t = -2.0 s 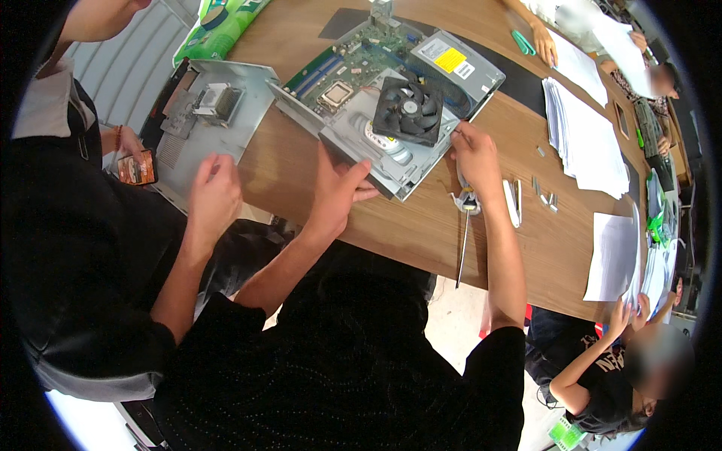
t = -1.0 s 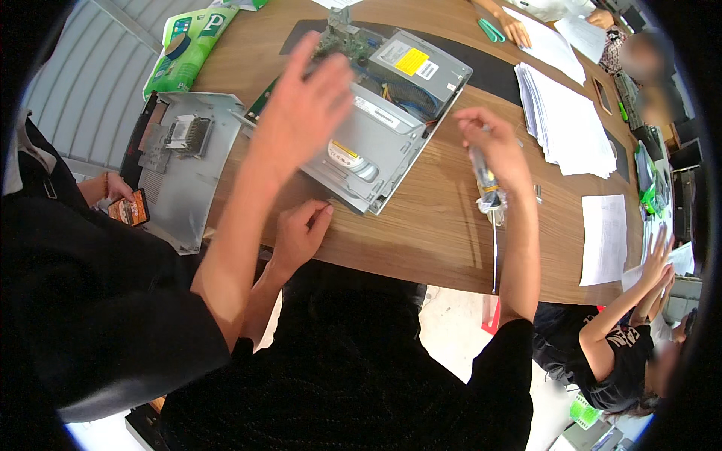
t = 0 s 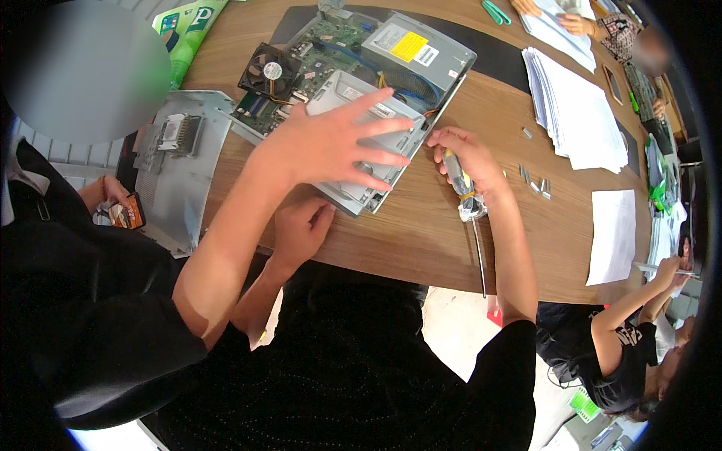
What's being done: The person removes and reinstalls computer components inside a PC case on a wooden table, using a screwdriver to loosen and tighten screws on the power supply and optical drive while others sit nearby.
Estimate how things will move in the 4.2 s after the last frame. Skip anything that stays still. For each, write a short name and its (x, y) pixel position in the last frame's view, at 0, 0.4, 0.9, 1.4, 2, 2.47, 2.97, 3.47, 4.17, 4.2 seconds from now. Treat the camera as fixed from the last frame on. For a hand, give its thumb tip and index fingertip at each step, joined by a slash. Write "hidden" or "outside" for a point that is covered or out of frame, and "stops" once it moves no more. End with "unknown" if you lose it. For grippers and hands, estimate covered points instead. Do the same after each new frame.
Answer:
left hand: (354, 193)/(371, 169) (351, 172)/(392, 139) (360, 177)/(376, 151) (361, 242)/(365, 222) (355, 193)/(349, 174) (399, 97)/(430, 59) (415, 98)/(437, 62) (399, 49)/(408, 48) (398, 58)/(403, 50) (403, 65)/(408, 53)

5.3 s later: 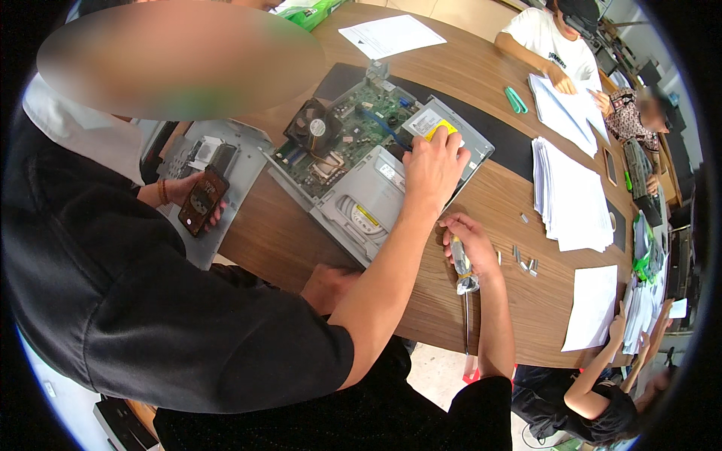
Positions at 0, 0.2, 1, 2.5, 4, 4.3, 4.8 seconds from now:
left hand: (451, 162)/(446, 148) (445, 164)/(447, 152) (439, 124)/(430, 123) (415, 176)/(415, 178) (325, 249)/(319, 252) stops

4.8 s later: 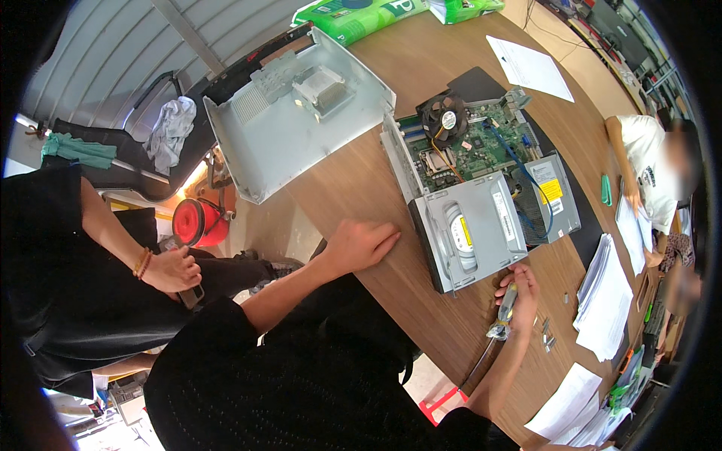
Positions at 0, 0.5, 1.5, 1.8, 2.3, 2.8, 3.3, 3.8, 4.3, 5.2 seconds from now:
screwdriver with plastic-wrapped grey and yellow handle: (498, 333) (498, 330) (497, 334) (497, 334) (497, 333) (498, 333) (492, 330) (478, 300) (476, 291) (475, 294)
left hand: (396, 238)/(390, 236) (398, 226)/(394, 228) (402, 232)/(394, 232) (401, 232)/(394, 231) (401, 232)/(395, 230) (401, 233)/(400, 230) (410, 369)/(411, 360) (414, 356)/(417, 357) (423, 353)/(428, 356) (424, 351)/(427, 354)
right hand: (520, 267)/(510, 269) (522, 266)/(512, 268) (521, 268)/(511, 269) (521, 268)/(511, 268) (521, 267)/(511, 269) (521, 267)/(512, 269) (517, 268)/(510, 267) (517, 254)/(510, 251) (518, 255)/(510, 252) (522, 261)/(513, 257)

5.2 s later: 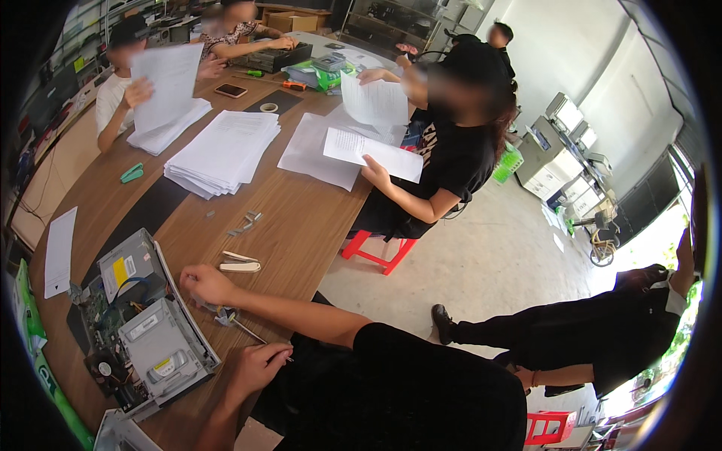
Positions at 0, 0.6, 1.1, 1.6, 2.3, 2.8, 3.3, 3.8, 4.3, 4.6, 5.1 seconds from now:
screwdriver with plastic-wrapped grey and yellow handle: (227, 317) (232, 316) (240, 313) (237, 316) (236, 317) (236, 316) (237, 318) (241, 315) (246, 320) (236, 329) (272, 317)
left hand: (285, 354)/(289, 348) (289, 351)/(292, 344) (297, 353)/(299, 349) (297, 354)/(298, 346) (295, 356)/(299, 348) (295, 355)/(298, 347) (296, 356)/(298, 349) (300, 353)/(303, 345) (303, 346)/(303, 339) (306, 347)/(307, 344) (305, 345)/(304, 345)
right hand: (186, 281)/(185, 289) (186, 279)/(187, 286) (191, 276)/(190, 283) (191, 281)/(190, 286) (190, 283)/(189, 287) (188, 281)/(189, 287) (189, 282)/(189, 287) (191, 280)/(193, 285) (187, 288)/(181, 288) (171, 325)/(155, 319) (211, 282)/(205, 289)

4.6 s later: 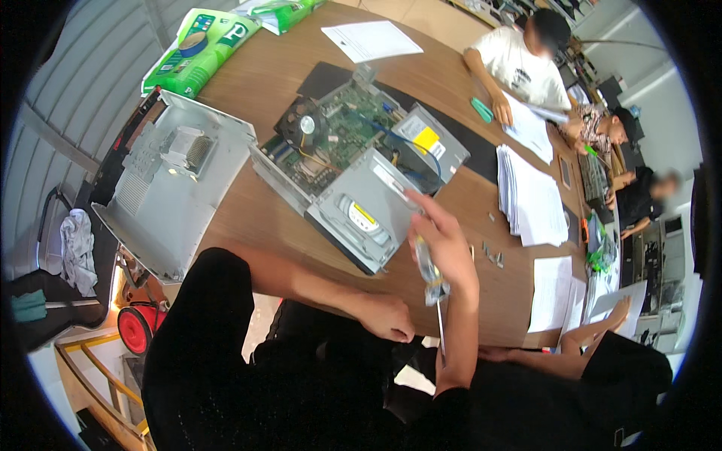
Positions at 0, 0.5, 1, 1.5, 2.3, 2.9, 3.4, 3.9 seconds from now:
screwdriver with plastic-wrapped grey and yellow handle: (435, 292) (427, 307) (422, 310) (421, 307) (420, 308) (420, 309) (437, 309) (482, 127)
left hand: (402, 343)/(403, 342) (403, 341)/(401, 339) (402, 342)/(396, 337) (402, 341)/(398, 336) (402, 342)/(394, 336) (402, 343)/(395, 337) (396, 343)/(392, 335) (322, 255)/(312, 224)
right hand: (415, 219)/(407, 195) (445, 240)/(432, 232) (445, 244)/(429, 237) (442, 244)/(428, 237) unknown

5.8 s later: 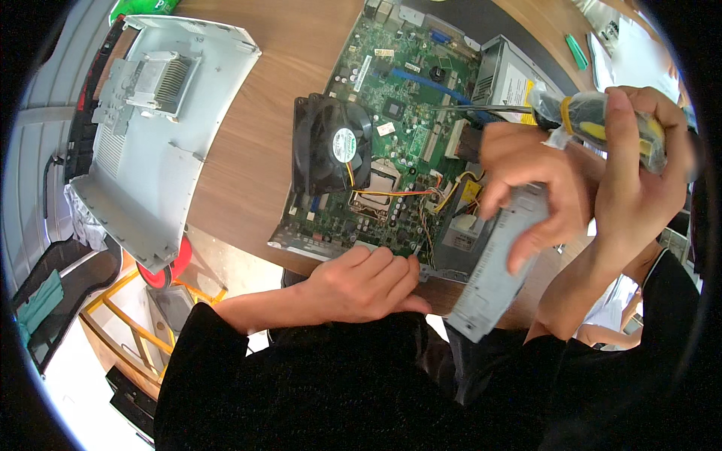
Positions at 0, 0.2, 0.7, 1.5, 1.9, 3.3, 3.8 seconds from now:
screwdriver with plastic-wrapped grey and yellow handle: (547, 110) (649, 134) (651, 301) (570, 296) (497, 360) (456, 406) (450, 393)
open desktop PC case: (417, 149) (428, 157) (451, 175) stops
left hand: (420, 297)/(405, 264) (413, 285)/(413, 264) (442, 337)/(455, 327) (485, 328)/(528, 301) (426, 351)/(462, 313) (399, 224)/(373, 199) (458, 154)/(513, 180)
right hand: (618, 105)/(621, 101) (590, 152)/(595, 145) unknown

